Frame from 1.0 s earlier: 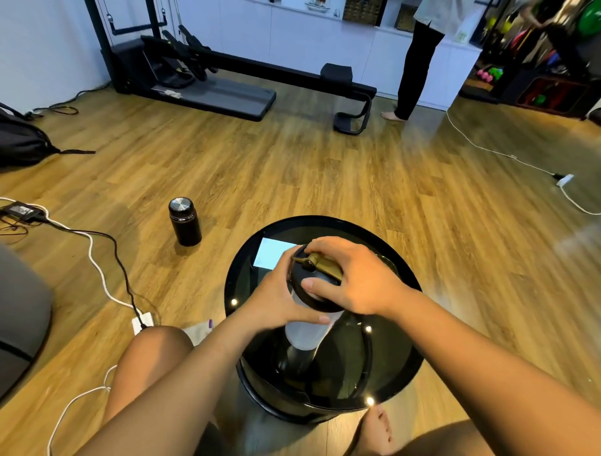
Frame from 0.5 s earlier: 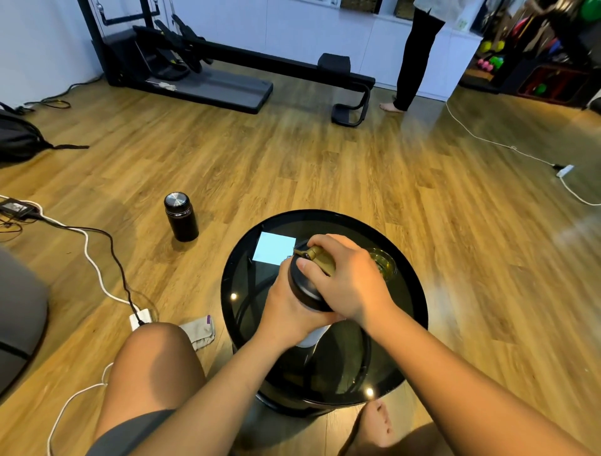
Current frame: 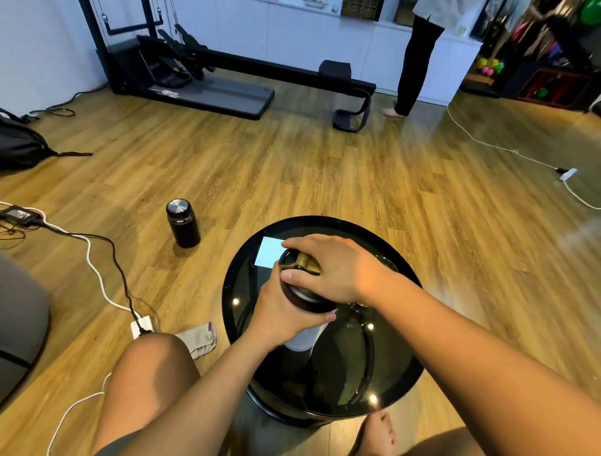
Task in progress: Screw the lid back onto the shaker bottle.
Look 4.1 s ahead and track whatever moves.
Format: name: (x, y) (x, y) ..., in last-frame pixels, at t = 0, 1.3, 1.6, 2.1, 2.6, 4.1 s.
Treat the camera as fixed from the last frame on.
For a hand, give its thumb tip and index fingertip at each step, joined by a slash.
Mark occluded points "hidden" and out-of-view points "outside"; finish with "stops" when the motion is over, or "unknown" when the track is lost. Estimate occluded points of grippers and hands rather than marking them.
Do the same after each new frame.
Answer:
black shaker lid with gold flip cap: (308, 278) (308, 281) (307, 281) (312, 280) (315, 278) (305, 262)
translucent shaker bottle: (303, 326) (302, 328) (302, 327) (308, 326) (308, 326) (304, 308)
left hand: (333, 317)/(301, 268) (327, 321)/(312, 286) (328, 321)/(313, 285) (337, 323)/(310, 283) (331, 319)/(320, 277) (325, 306)/(318, 279)
right hand: (282, 272)/(282, 238) (281, 273)/(296, 242) (280, 270)/(298, 242) (287, 280)/(298, 246) (291, 290)/(304, 233) (283, 255)/(301, 224)

